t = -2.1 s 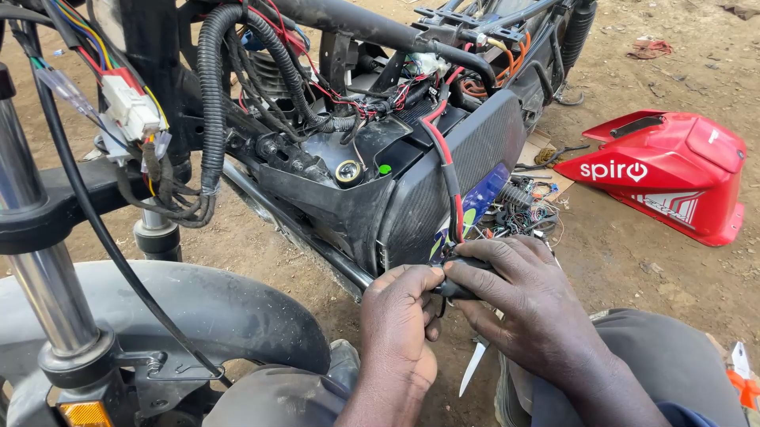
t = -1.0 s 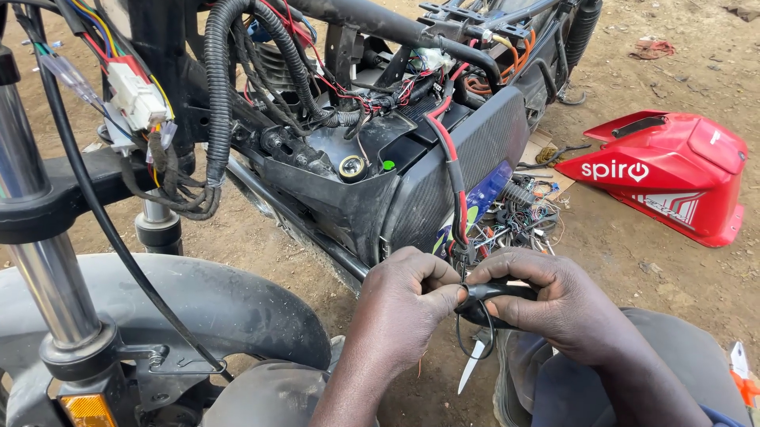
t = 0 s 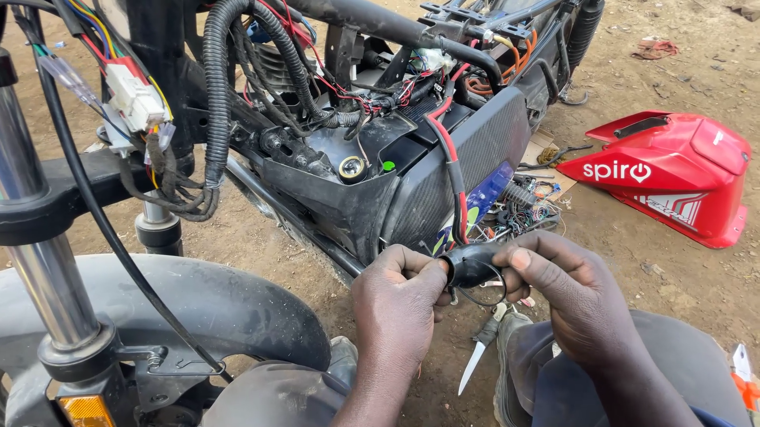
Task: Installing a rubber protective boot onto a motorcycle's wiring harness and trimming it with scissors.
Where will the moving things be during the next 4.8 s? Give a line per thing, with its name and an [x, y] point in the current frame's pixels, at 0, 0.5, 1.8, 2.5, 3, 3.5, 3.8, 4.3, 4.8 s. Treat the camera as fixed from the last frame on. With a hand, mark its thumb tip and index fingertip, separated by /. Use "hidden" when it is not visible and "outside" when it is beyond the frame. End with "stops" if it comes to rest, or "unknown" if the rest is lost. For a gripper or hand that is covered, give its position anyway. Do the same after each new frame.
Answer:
black rubber boot: [474, 264] [466, 275] [482, 221] [481, 216] [488, 215] [486, 218] [485, 223] [484, 218] [477, 232]
black cable tie: [496, 282] hidden [483, 278] hidden hidden hidden hidden [471, 282] [455, 289]
left hand: [440, 264]/[440, 276] [443, 275]/[433, 283] [458, 262]/[452, 263] [466, 279]/[467, 257] [450, 263]/[454, 246] [451, 266]/[456, 266] [446, 265]/[447, 262] [445, 270]/[451, 252] [435, 256]/[437, 252]
right hand: [518, 257]/[495, 265] [485, 300]/[473, 296] [496, 286]/[491, 284] [493, 268]/[484, 262] [491, 269]/[498, 258] [484, 265]/[484, 261] [481, 268]/[490, 269] [479, 277]/[491, 263] [472, 281]/[473, 286]

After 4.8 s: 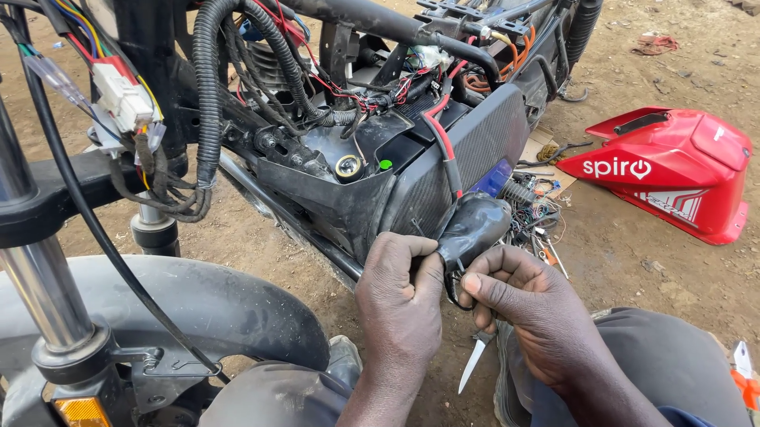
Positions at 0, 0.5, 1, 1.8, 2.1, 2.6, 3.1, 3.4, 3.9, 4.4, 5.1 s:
black rubber boot: [474, 230] [483, 220] [488, 223] [472, 280] [486, 296] [484, 281] [501, 283] [503, 276] [501, 276] [492, 276] [488, 271]
black cable tie: [452, 288] [454, 285] [459, 282] [478, 267] [493, 261] [476, 318] [465, 319] [462, 312] hidden hidden [495, 245]
left hand: [432, 255]/[434, 251] [435, 254]/[442, 251] [439, 253]/[455, 242] [454, 274]/[454, 276] [459, 278]/[453, 288] [456, 272]/[480, 273] [457, 269]/[458, 261] [467, 285]/[469, 272] [467, 282]/[471, 275] [479, 284]/[482, 255] [497, 287]/[485, 251]
right hand: [469, 280]/[471, 285] [470, 281]/[471, 284] [473, 282]/[478, 283] [492, 255]/[479, 275] [508, 241]/[485, 271] [499, 290]/[478, 255] [481, 291]/[479, 264] [481, 281]/[486, 255] [489, 279]/[493, 252] [479, 282]/[489, 261] [501, 282]/[510, 255]

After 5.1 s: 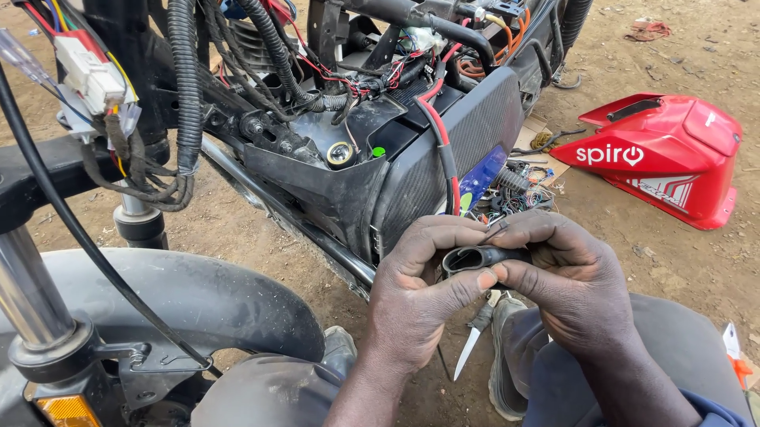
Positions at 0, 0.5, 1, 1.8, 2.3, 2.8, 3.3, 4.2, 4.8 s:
black rubber boot: [484, 260] [483, 259] [458, 263] [499, 337] [537, 363] [543, 369] [549, 376] [546, 374] [478, 281]
grey-handled scissors: hidden hidden [697, 382] [697, 382] [697, 382] [697, 382] [697, 380] [695, 423] [539, 244]
black cable tie: [492, 234] hidden hidden hidden [555, 344] [562, 346] [567, 338] [548, 295] [507, 266]
left hand: [494, 277]/[482, 240] [498, 271]/[494, 227] [455, 251]/[444, 227] [485, 314]/[495, 296] [531, 342]/[540, 333] [541, 346]/[550, 339] [554, 338]/[553, 331] [534, 305]/[533, 290] [463, 257]/[455, 234]
right hand: [498, 271]/[506, 244] [505, 267]/[518, 237] [478, 278]/[476, 244] [655, 368]/[648, 351] [667, 400]/[655, 386] [699, 349]/[693, 343] [660, 395]/[677, 413] outside [500, 261]/[522, 198]

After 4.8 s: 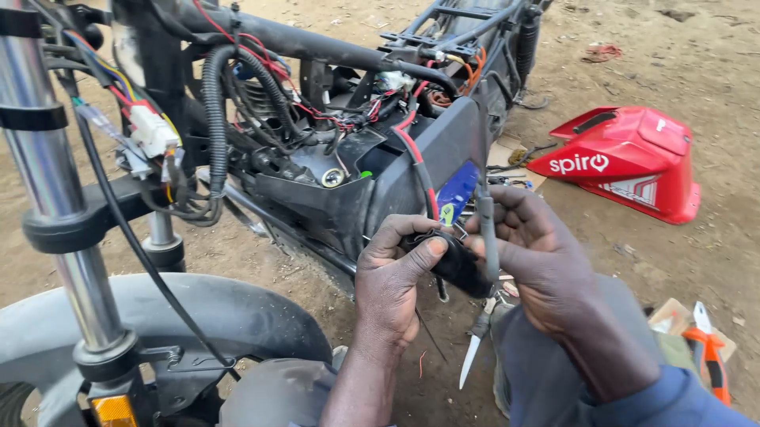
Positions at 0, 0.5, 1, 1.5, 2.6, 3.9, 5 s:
black rubber boot: [457, 264] [458, 296] [465, 300] [475, 303] [473, 279] [480, 296] [439, 287]
grey-handled scissors: [487, 219] [479, 225] [488, 216] [494, 216] [504, 213] [525, 212] [489, 251]
black cable tie: [482, 253] [456, 240] [463, 239] hidden hidden hidden hidden
left hand: [443, 244]/[435, 228] [448, 250]/[447, 236] [451, 255]/[451, 247] [446, 262]/[459, 251] [464, 257]/[464, 250] [455, 255]/[464, 244] [424, 234]/[425, 222]
right hand: [473, 246]/[486, 197] [461, 268]/[474, 226] [464, 264]/[482, 214] [469, 260]/[479, 222] [473, 262]/[494, 214] [488, 265]/[480, 234] [473, 329]/[457, 261]

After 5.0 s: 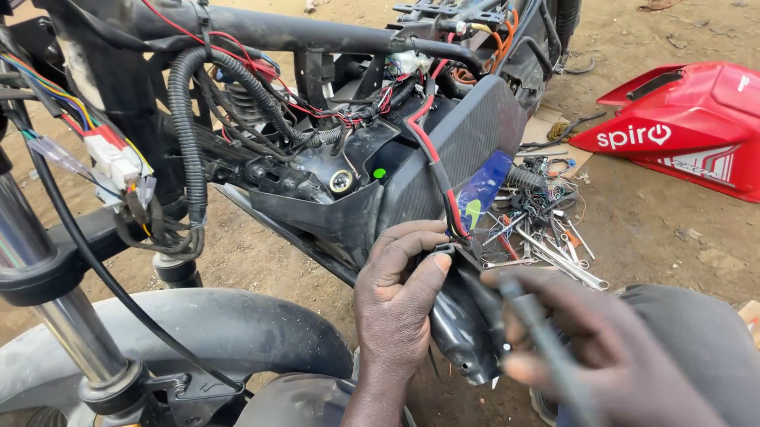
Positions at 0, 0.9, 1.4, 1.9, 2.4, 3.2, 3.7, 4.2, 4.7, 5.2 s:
black rubber boot: [463, 323] [430, 354] [437, 360] [438, 369] [446, 377] [448, 350] [459, 324] [456, 313] [459, 298] [493, 265]
grey-handled scissors: [522, 302] [494, 276] [508, 282] [513, 286] [519, 290] [681, 320] [702, 337] [708, 354] [717, 377] [717, 377]
left hand: [444, 258]/[445, 243] [424, 271]/[433, 251] [435, 275]/[442, 266] [433, 281]/[441, 267] [453, 284]/[458, 270] [446, 304]/[450, 236] [461, 293]/[455, 228] [433, 260]/[416, 220] [413, 254]/[417, 247] [417, 259]/[435, 221]
right hand: [505, 370]/[486, 282] [518, 341]/[507, 274] [549, 353]/[521, 276] [538, 345]/[532, 296] [529, 344]/[560, 325] [713, 377]/[715, 326] [738, 397]/[737, 350] unknown

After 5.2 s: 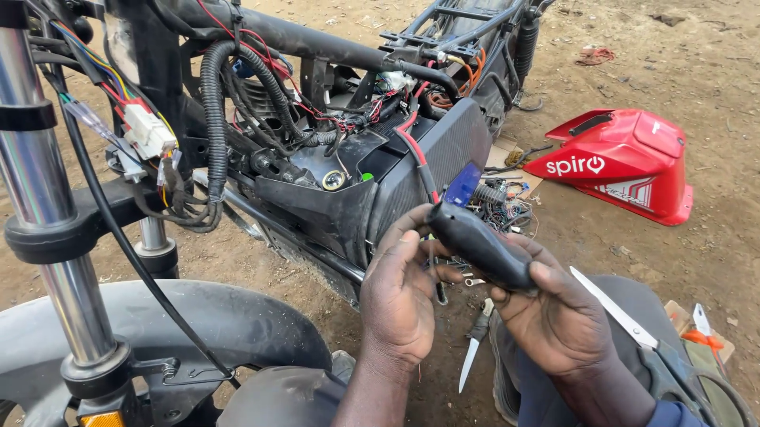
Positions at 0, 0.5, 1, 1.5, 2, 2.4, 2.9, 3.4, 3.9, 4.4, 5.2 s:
black rubber boot: [481, 248] [487, 248] [450, 221] [428, 211] [425, 207] [423, 209] [425, 212] [447, 252] [461, 249] [487, 283] [454, 264]
black cable tie: hidden [540, 281] [475, 243] [448, 267] [447, 267] [450, 277] [453, 279] [469, 288] [468, 298] [492, 246] [448, 229]
left hand: [416, 241]/[430, 210] [468, 262]/[451, 212] [445, 255]/[426, 218] [417, 243]/[402, 232] [421, 238]/[406, 221] [430, 240]/[420, 211] [431, 243]/[396, 194] [449, 266]/[433, 193] [458, 264]/[453, 251] [457, 280]/[463, 267] [428, 243]/[433, 238]
right hand: [536, 270]/[503, 241] [538, 254]/[507, 250] [518, 244]/[502, 217] [467, 262]/[467, 254] [461, 262]/[461, 259] [459, 264]/[459, 261] [464, 267]/[455, 251] [464, 260]/[447, 227] [480, 251]/[477, 241] [510, 225]/[512, 218] [448, 295]/[443, 237]

